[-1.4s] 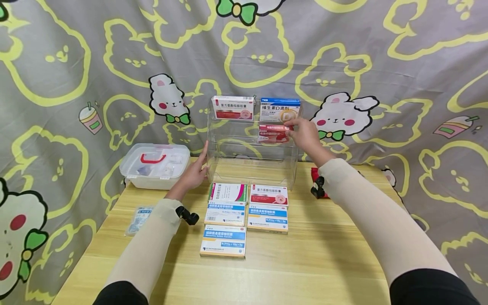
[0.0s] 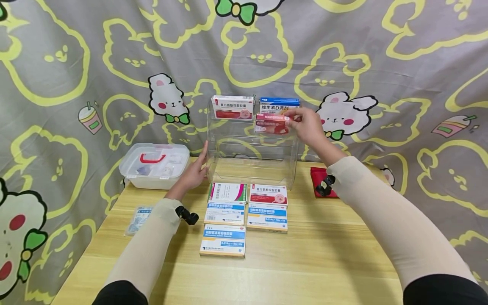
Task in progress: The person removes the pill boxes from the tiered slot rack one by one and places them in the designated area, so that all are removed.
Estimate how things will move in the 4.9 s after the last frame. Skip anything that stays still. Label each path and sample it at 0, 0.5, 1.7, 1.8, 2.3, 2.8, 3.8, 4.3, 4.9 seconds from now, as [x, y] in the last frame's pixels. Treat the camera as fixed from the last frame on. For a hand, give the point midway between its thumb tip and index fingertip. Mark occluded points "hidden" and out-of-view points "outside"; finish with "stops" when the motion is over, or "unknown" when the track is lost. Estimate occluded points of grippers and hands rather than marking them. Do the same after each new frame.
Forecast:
red ibuprofen pill box: [272, 124] [272, 135] [270, 210] [270, 218] [275, 245] [274, 251] [273, 251] [271, 248] [266, 242]
right hand: [286, 117] [287, 129] [283, 203] [283, 210] [287, 235] [284, 244] [284, 254] [283, 255] [277, 249]

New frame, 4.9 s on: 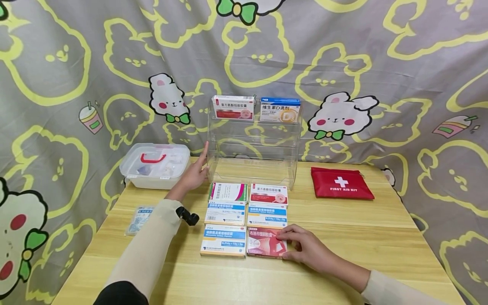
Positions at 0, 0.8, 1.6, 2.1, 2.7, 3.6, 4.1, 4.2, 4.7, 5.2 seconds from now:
white and red pill box: [233, 108] [233, 108] [233, 108] [233, 107] [234, 107] [235, 105] [233, 92] [233, 92] [233, 109] [245, 139]
right hand: [278, 250] [276, 214] [254, 125] [249, 96] [249, 97] [250, 96] [251, 84] [252, 83] [253, 99] [265, 130]

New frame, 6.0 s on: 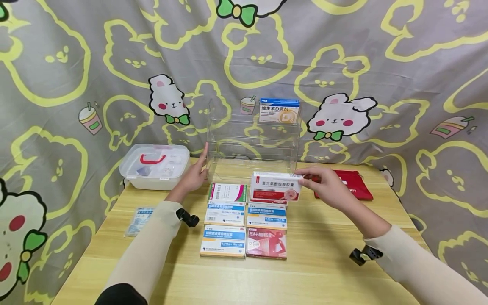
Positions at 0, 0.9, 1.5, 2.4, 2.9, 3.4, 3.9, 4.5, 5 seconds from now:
white and red pill box: [276, 186] [317, 237] [318, 244] [315, 245] [314, 239] [312, 227] [309, 222] stops
right hand: [298, 179] [335, 226] [334, 238] [327, 249] [327, 249] [322, 233] [320, 228] [318, 214] [309, 167]

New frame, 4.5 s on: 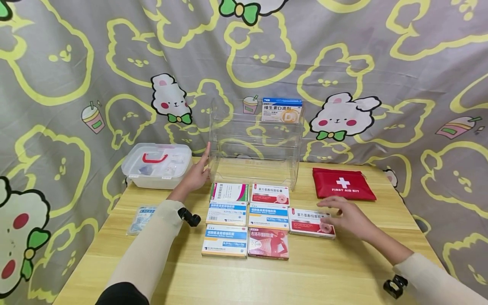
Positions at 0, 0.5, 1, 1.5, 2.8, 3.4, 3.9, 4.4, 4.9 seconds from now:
blue and white vitamin D box: [281, 110] [281, 110] [281, 110] [281, 110] [282, 110] [283, 106] [283, 95] [285, 93] [285, 106]
right hand: [321, 214] [312, 168] [305, 127] [300, 103] [297, 99] [298, 94] [300, 82] [304, 80] [304, 95]

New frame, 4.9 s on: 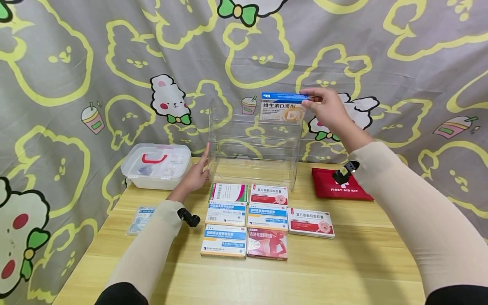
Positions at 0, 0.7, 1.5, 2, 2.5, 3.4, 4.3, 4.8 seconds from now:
blue and white vitamin D box: [284, 107] [287, 143] [299, 197] [313, 227] [323, 254] [320, 258] [319, 260] [317, 256]
right hand: [302, 95] [307, 133] [319, 189] [330, 217] [340, 242] [335, 250] [330, 264] [324, 262]

